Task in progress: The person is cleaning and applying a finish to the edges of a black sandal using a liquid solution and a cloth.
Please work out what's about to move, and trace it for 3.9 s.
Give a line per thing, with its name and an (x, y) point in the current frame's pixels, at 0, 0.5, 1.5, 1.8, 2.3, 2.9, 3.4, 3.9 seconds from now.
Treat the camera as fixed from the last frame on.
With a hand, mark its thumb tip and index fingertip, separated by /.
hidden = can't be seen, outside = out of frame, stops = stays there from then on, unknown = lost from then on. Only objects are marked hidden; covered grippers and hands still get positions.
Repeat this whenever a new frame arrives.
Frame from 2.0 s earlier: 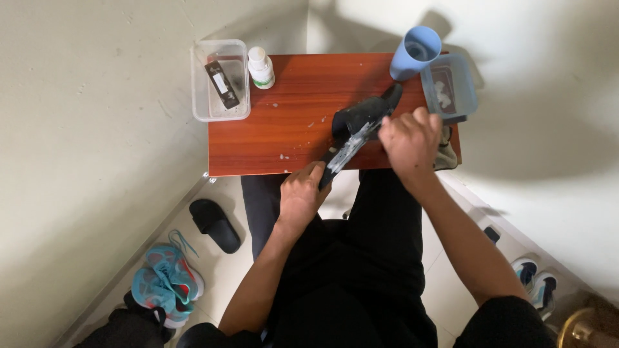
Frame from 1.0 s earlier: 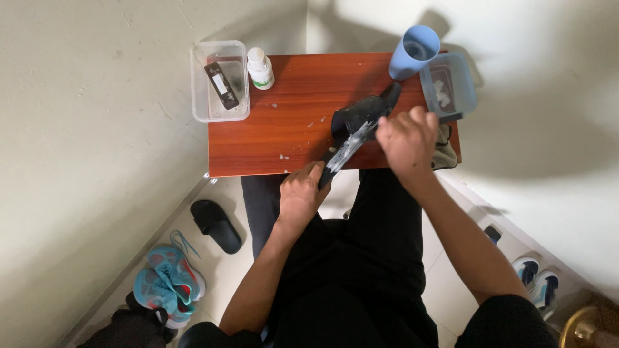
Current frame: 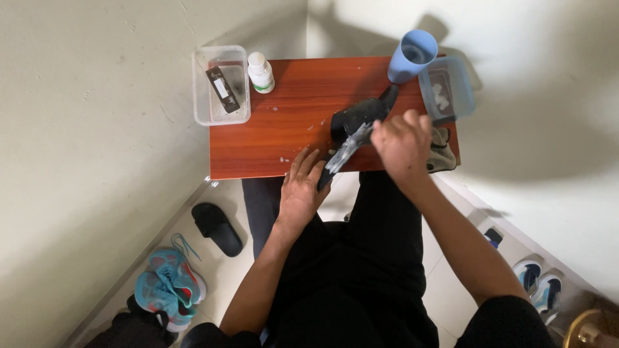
black toothbrush: (404, 126) (411, 124) (404, 127) (410, 124) (413, 123) (413, 124) (419, 120) (421, 117)
right hand: (377, 123)/(389, 138) (384, 119)/(395, 135) (378, 122)/(390, 140) (384, 119)/(396, 136) (387, 117)/(398, 135) (388, 117)/(398, 136) (392, 111)/(402, 132) (390, 108)/(402, 128)

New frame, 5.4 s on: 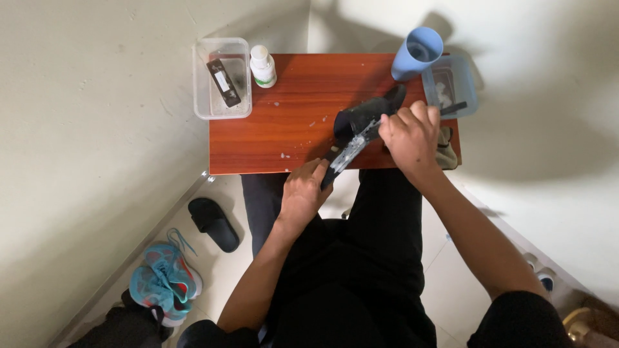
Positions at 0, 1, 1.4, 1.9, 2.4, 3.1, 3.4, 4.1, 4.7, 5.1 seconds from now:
black toothbrush: (416, 117) (417, 120) (410, 124) (412, 127) (414, 125) (438, 107) (407, 119) (446, 99) (444, 105) (441, 91)
right hand: (383, 115)/(396, 132) (387, 115)/(399, 132) (382, 121)/(392, 137) (386, 123)/(397, 142) (386, 119)/(397, 138) (412, 93)/(418, 115) (376, 115)/(386, 130) (424, 84)/(428, 109) (419, 89)/(421, 117) (412, 84)/(421, 102)

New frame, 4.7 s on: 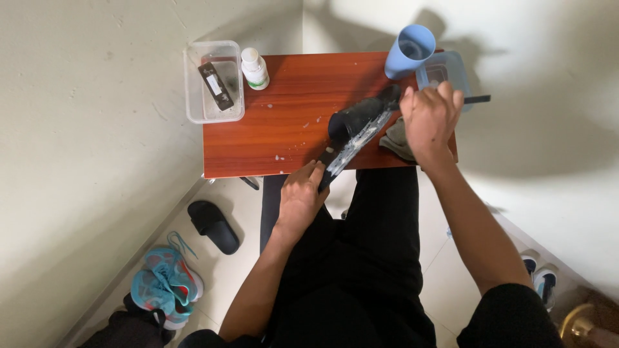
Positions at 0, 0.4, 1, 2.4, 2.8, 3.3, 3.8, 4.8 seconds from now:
black toothbrush: (438, 102) (434, 88) (437, 80) (421, 126) (404, 141) (386, 146) (374, 147) (467, 85)
left hand: (327, 187)/(325, 165) (326, 186)/(323, 164) (323, 190)/(322, 166) (325, 187)/(320, 165) (324, 185)/(321, 164) (326, 186)/(322, 164) (326, 185)/(320, 165) (368, 133)/(358, 104)
right hand: (412, 87)/(415, 115) (405, 82)/(415, 100) (407, 80)/(424, 99) (394, 120)/(399, 134) (385, 126)/(390, 147) (361, 136)/(365, 149) (339, 143)/(350, 157) (457, 77)/(459, 80)

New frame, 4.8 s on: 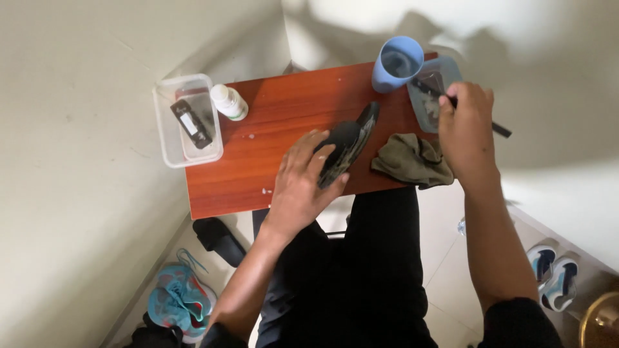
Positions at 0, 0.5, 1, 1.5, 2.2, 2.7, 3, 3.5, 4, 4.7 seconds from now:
black slide sandal: (344, 147) (366, 124) (335, 160) (335, 160) (335, 160) (336, 158) (339, 157) (342, 154) stops
black toothbrush: (458, 107) (431, 60) (425, 52) stops
olive-green cloth with black trim: (412, 160) (412, 160) (412, 152) (415, 157) (418, 156) (388, 140) (380, 150) (390, 160) (355, 183) (340, 185)
left hand: (348, 177)/(334, 148) (385, 157)/(380, 134) (420, 194)/(422, 181) (424, 181)/(426, 184) (414, 170)/(413, 155) (311, 213)/(297, 190) (312, 222)/(304, 199) (316, 218)/(309, 196) stops
right hand: (446, 99)/(448, 102) (404, 75)/(399, 70) (431, 154)/(436, 150) (430, 185)/(435, 180) (421, 160)/(420, 158) (401, 102)/(400, 96) (378, 118)/(371, 113) (354, 174)/(351, 159) (306, 220)/(291, 211) (333, 187)/(316, 173)

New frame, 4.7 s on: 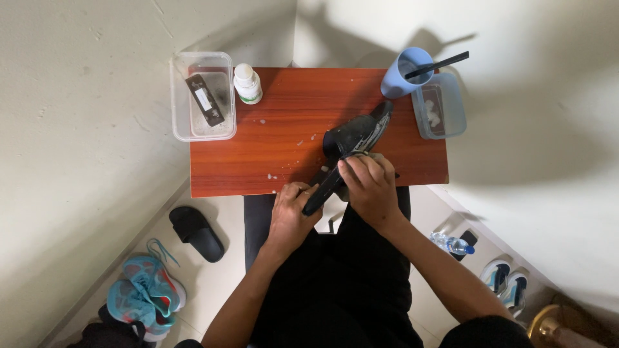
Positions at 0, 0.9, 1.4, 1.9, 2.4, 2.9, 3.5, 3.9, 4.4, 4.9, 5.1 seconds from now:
black slide sandal: (349, 149) (347, 150) (346, 151) (333, 148) (333, 146) (336, 144) (337, 144) (338, 144) (338, 142) (333, 142) (329, 143)
olive-green cloth with black trim: (356, 174) (355, 183) (369, 170) (376, 154) (374, 154) (375, 151) (375, 151) (365, 154) (343, 174) (342, 156) (345, 145)
left hand: (319, 206)/(318, 188) (319, 205)/(317, 188) (318, 204)/(317, 189) (311, 204)/(305, 190) (314, 203)/(307, 189) stops
right hand: (351, 175)/(335, 160) (370, 153)/(354, 142) (380, 114)/(379, 114) (399, 134)/(416, 109) (374, 181)/(375, 175) (372, 175)/(369, 173) (373, 171)/(368, 168) (341, 187)/(333, 187) (328, 170)/(335, 171) (347, 126)/(360, 128) (353, 111)/(367, 115)

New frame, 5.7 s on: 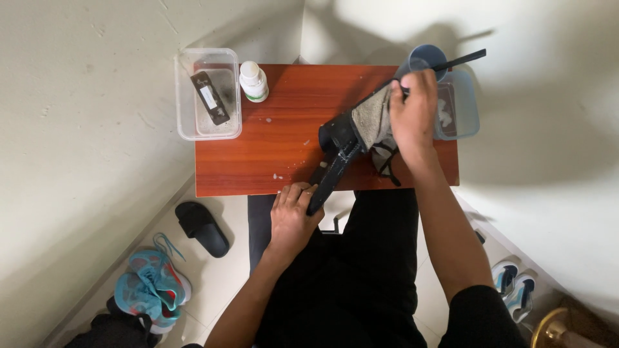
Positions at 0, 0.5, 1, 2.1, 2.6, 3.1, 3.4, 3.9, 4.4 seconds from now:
black toothbrush: (455, 62) (455, 62) (455, 62) (452, 66) (458, 84) (440, 126) (429, 129) stops
olive-green cloth with black trim: (375, 123) (414, 147) (406, 150) stops
left hand: (318, 205)/(317, 190) (314, 203)/(310, 187) (304, 197)/(298, 180) (352, 160)/(354, 126) (365, 150)/(371, 120) (359, 154)/(370, 122) (360, 156)/(372, 123) stops
right hand: (398, 83)/(402, 91) (450, 130)/(460, 135) (429, 155)/(430, 155) (460, 67)/(453, 69) (461, 80)/(476, 100) (435, 121)/(459, 141) (418, 124)/(441, 139) (416, 115)/(449, 135) (398, 125)/(428, 138)

